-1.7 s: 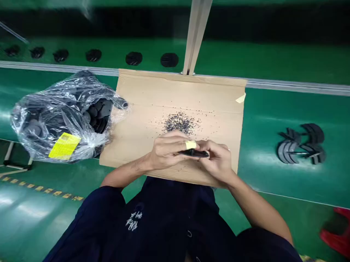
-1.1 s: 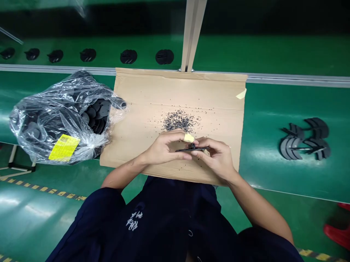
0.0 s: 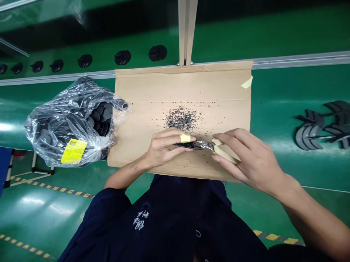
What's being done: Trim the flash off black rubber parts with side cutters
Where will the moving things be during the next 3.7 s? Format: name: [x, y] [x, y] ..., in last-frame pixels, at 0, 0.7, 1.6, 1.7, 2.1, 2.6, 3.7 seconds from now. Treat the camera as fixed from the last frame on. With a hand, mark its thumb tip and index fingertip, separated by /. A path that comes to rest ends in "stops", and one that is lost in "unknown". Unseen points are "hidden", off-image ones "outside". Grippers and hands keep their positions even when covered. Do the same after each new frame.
side cutters with cream handles: [218, 148] [213, 148] [196, 148] [210, 141] [211, 143] [211, 144] [216, 136]
black oval rubber assembly: [187, 145] [188, 147] [185, 137] [183, 137] [186, 142] [189, 144] [192, 132]
left hand: [194, 151]/[199, 137] [193, 153]/[198, 141] [189, 140]/[189, 138] [187, 140]/[189, 137] [189, 147]/[193, 137] [188, 148]/[194, 135] [193, 136]/[188, 136]
right hand: [213, 154]/[211, 138] [209, 151]/[211, 144] [196, 144]/[189, 138] [204, 142]/[198, 133] [208, 140]/[205, 135] [208, 143]/[208, 135] [208, 142]/[212, 126]

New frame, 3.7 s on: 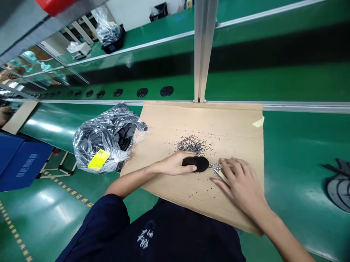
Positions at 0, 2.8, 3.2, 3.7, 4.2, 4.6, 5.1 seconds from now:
black oval rubber assembly: [196, 164] [167, 97] stops
clear plastic bag of black discs: [108, 138] [102, 138] [103, 139] [105, 129] [104, 133] stops
black curved rubber part: hidden [257, 133] [230, 156] [230, 158] [224, 166] [219, 172] [196, 178]
black rubber disc: hidden hidden hidden hidden [143, 133] [149, 130] [188, 169]
left hand: [198, 167]/[194, 166] [127, 130]/[126, 125] [95, 147]/[85, 146] [78, 125]/[81, 125] [140, 134]/[141, 128] [148, 131]/[153, 132] [179, 162]/[199, 165]
right hand: [214, 176]/[219, 159] [251, 126]/[257, 126] [223, 152]/[230, 143] [225, 156]/[230, 144] [221, 159]/[224, 149] [214, 171]/[220, 163] [194, 175]/[197, 178]

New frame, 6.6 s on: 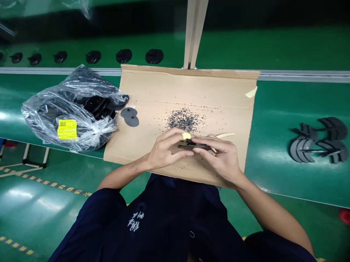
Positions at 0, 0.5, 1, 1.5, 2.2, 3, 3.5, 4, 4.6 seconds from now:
side cutters with cream handles: [219, 138] [219, 138] [219, 138] [219, 138] [216, 146] [203, 153] [204, 156] [214, 146] [214, 143]
black curved rubber part: [194, 146] [192, 150] [192, 155] [194, 153] [175, 143] [177, 149] [177, 153] [177, 146] [187, 167]
left hand: [192, 153]/[195, 135] [190, 151]/[197, 141] [195, 158]/[202, 145] [198, 157]/[205, 143] [182, 144]/[181, 136] [186, 158]/[187, 144] [187, 160]/[186, 149] [179, 147]/[183, 139] [192, 166]/[194, 163]
right hand: [193, 146]/[190, 138] [199, 151]/[191, 144] [198, 153]/[191, 147] [196, 153]/[190, 148] [216, 150]/[215, 136] [197, 158]/[195, 142] [199, 158]/[197, 148] [205, 151]/[210, 133] [196, 166]/[195, 163]

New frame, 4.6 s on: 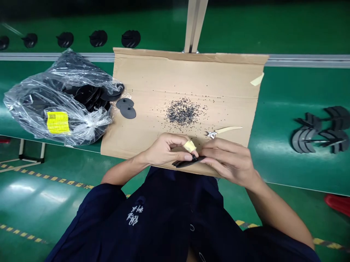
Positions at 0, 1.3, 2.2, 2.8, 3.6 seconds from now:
side cutters with cream handles: [220, 134] [220, 136] [203, 147] [219, 148] [223, 143]
black curved rubber part: [189, 160] [174, 131] [178, 136] [175, 133] [170, 109]
left hand: [195, 159]/[197, 155] [180, 133]/[176, 121] [184, 145]/[188, 128] [186, 142]/[186, 127] [172, 108]/[174, 101]
right hand: [199, 158]/[198, 156] [221, 140]/[223, 126] [200, 151]/[199, 136] [213, 149]/[208, 140] [218, 146]/[219, 130]

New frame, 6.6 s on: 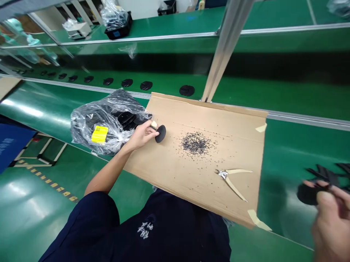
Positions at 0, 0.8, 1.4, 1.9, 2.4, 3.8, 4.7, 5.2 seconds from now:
side cutters with cream handles: [231, 179] [231, 179] [231, 179] [231, 179] [231, 179] [231, 179] [219, 179] [215, 183]
black rubber disc: [160, 134] [212, 164] [210, 166] hidden hidden hidden hidden hidden
black curved rubber part: [313, 194] [222, 171] [220, 172] [216, 168] [202, 177] [193, 173] [195, 168] [195, 172]
left hand: [160, 132]/[157, 129] [197, 166]/[207, 169] [195, 174]/[207, 175] [202, 172]/[207, 154] [204, 185]/[208, 172] [200, 180]/[200, 173] [201, 177]/[202, 168] [200, 179]/[202, 171]
right hand: [331, 188]/[314, 172] [220, 157]/[208, 157] [218, 159]/[204, 159] [210, 167]/[213, 165] [204, 178]/[202, 174] [197, 180]/[194, 177] [217, 182]/[211, 164] [212, 182]/[209, 173]

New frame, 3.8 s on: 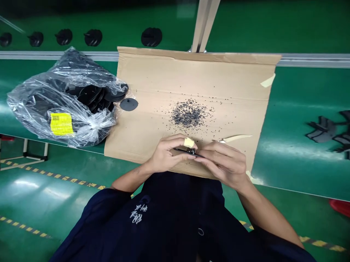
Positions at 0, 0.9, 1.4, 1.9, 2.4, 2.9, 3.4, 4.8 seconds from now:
side cutters with cream handles: [232, 140] [220, 150] [216, 155] [218, 145] [195, 161] [218, 148] [211, 152] [237, 146]
black curved rubber part: [190, 153] [191, 147] [192, 152] [193, 145] [199, 147] [191, 146] [192, 151] [179, 35]
left hand: [198, 157]/[197, 150] [199, 154]/[200, 143] [198, 156]/[199, 146] [202, 151]/[200, 141] [193, 145]/[199, 142] [188, 147]/[192, 140] [189, 151]/[197, 142] [175, 36]/[176, 34]
right hand: [195, 158]/[191, 155] [218, 155]/[211, 137] [212, 156]/[208, 147] [201, 148]/[204, 139] [202, 155]/[197, 151] [211, 150]/[210, 135] [208, 158]/[204, 139] [244, 147]/[243, 133]

